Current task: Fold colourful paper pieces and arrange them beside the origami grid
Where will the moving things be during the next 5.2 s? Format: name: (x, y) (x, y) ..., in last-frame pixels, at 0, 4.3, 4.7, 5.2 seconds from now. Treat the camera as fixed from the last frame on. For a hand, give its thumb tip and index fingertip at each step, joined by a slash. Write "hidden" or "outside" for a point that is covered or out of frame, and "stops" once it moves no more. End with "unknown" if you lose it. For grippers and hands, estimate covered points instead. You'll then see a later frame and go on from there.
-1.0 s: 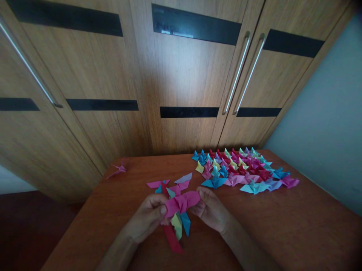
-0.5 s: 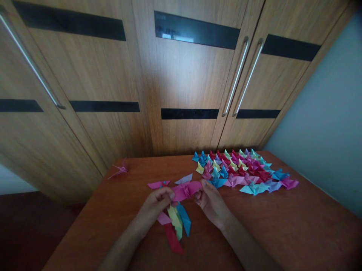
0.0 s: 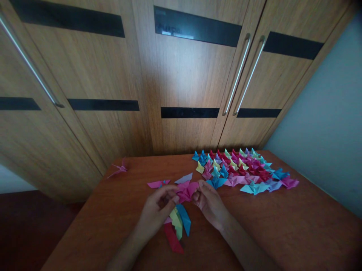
magenta origami crane: (186, 192) (238, 191) stops
light pink origami crane: (120, 169) hidden (135, 166) (187, 201)
right hand: (200, 183)/(199, 190) (183, 212)/(182, 218) (180, 202)/(180, 209) (196, 187)/(189, 194)

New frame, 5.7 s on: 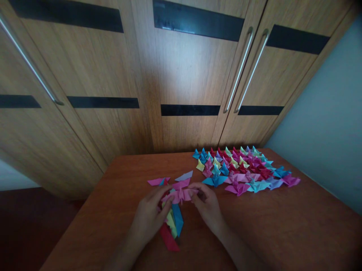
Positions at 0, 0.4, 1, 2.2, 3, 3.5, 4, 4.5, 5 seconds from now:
light pink origami crane: (180, 195) (176, 196) (180, 204) (181, 199) (180, 201) (176, 200) (179, 197) (180, 203) (182, 198)
left hand: (171, 199)/(175, 189) (173, 200)/(178, 200) (175, 207)/(178, 212) (173, 200)/(177, 210) (179, 207)/(180, 211) (170, 204)/(170, 216) (178, 204)/(175, 214) (178, 204)/(178, 213) (170, 200)/(169, 212)
right hand: (191, 192)/(188, 189) (186, 198)/(183, 195) (184, 203)/(180, 209) (196, 190)/(198, 202) (184, 202)/(184, 211) (198, 194)/(199, 209) (188, 201)/(183, 193) (188, 202)/(187, 210) (196, 193)/(192, 201)

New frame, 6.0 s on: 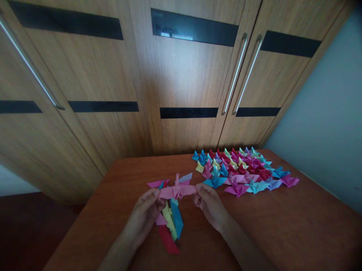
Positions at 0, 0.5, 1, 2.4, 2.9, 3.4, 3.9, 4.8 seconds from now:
light pink origami crane: (177, 191) (177, 191) (178, 191) (176, 196) (180, 204) (180, 205) (176, 194) (176, 194)
left hand: (161, 193)/(161, 199) (161, 191)/(161, 198) (163, 192)/(163, 196) (170, 198)/(169, 194) (177, 202)/(175, 202) (176, 202)/(175, 200) (167, 195)/(164, 194) (166, 194)/(165, 196)
right hand: (197, 186)/(198, 196) (198, 186)/(197, 192) (198, 186)/(196, 192) (188, 195)/(188, 199) (185, 200)/(185, 204) (186, 200)/(185, 203) (193, 192)/(191, 195) (199, 187)/(196, 190)

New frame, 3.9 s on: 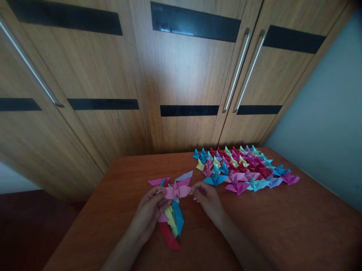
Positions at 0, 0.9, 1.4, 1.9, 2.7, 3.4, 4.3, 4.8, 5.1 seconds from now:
light pink origami crane: (176, 191) (177, 192) (178, 194) (182, 190) (213, 193) (214, 198) (213, 191) stops
left hand: (168, 192)/(165, 192) (167, 192)/(165, 194) (173, 194)/(171, 198) (176, 196)/(174, 199) (178, 198)/(178, 202) stops
right hand: (194, 190)/(192, 193) (199, 184)/(197, 188) (185, 201)/(180, 196) (189, 196)/(183, 195) (219, 198)/(214, 193) (220, 197)/(219, 198) (220, 193)/(221, 196) (222, 188)/(225, 192) (218, 170)/(223, 174)

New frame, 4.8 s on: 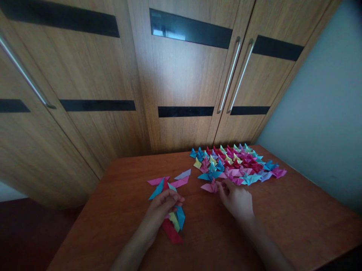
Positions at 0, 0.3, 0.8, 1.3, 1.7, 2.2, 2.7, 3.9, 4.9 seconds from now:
blue folded paper piece: (180, 218) (180, 218) (180, 218) (180, 218) (180, 218) (180, 218) (178, 215) (186, 198) (185, 212)
yellow folded paper piece: (174, 220) (174, 220) (174, 220) (174, 220) (174, 220) (174, 220) (174, 220) (166, 191) (166, 191)
light pink folded paper piece: (165, 215) (165, 215) (165, 215) (165, 215) (165, 215) (165, 215) (160, 211) (155, 190) (155, 190)
blue folded paper piece: (157, 190) (157, 190) (157, 190) (157, 190) (157, 190) (157, 190) (160, 189) (161, 181) (161, 181)
left hand: (179, 195)/(180, 200) (180, 195)/(181, 200) (179, 194)/(180, 200) (178, 194)/(180, 199) (179, 194)/(180, 199) (176, 193)/(178, 198) (157, 188)/(155, 181) (171, 215)/(171, 200) (186, 215)/(189, 220)
right hand: (219, 183)/(222, 187) (215, 168)/(219, 171) (213, 169)/(216, 171) (215, 169)/(217, 171) (215, 169)/(217, 171) (214, 165)/(218, 168) (178, 235)/(175, 204) (195, 209)/(192, 214) (192, 212)/(192, 214)

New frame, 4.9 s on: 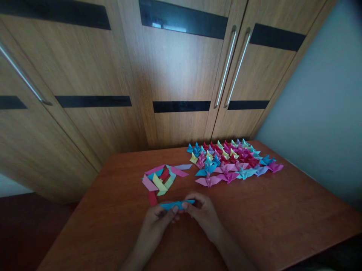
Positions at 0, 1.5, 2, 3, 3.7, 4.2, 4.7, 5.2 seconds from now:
blue folded paper piece: (176, 205) (215, 193) (212, 193) stops
magenta folded paper piece: (179, 172) (179, 172) (179, 172) (179, 172) (174, 174) (172, 186) (179, 187) (179, 222)
yellow folded paper piece: (159, 184) (159, 184) (159, 184) (159, 184) (159, 185) (158, 194) stops
red folded paper piece: (165, 175) (165, 175) (165, 175) (165, 175) (164, 177) (160, 182) (160, 183) (158, 185)
left hand: (177, 207)/(181, 212) (177, 212)/(179, 220) (177, 214)/(180, 221) (171, 206)/(174, 206) (152, 199)/(152, 185) (144, 200)/(148, 187) (149, 201)/(150, 187) (174, 218)/(183, 213)
right hand: (183, 204)/(184, 206) (226, 194)/(224, 188) (213, 208)/(211, 196) (196, 218)/(188, 206) (170, 189)/(170, 174) (175, 190)/(168, 180) (181, 187)/(178, 181) (184, 205)/(180, 209)

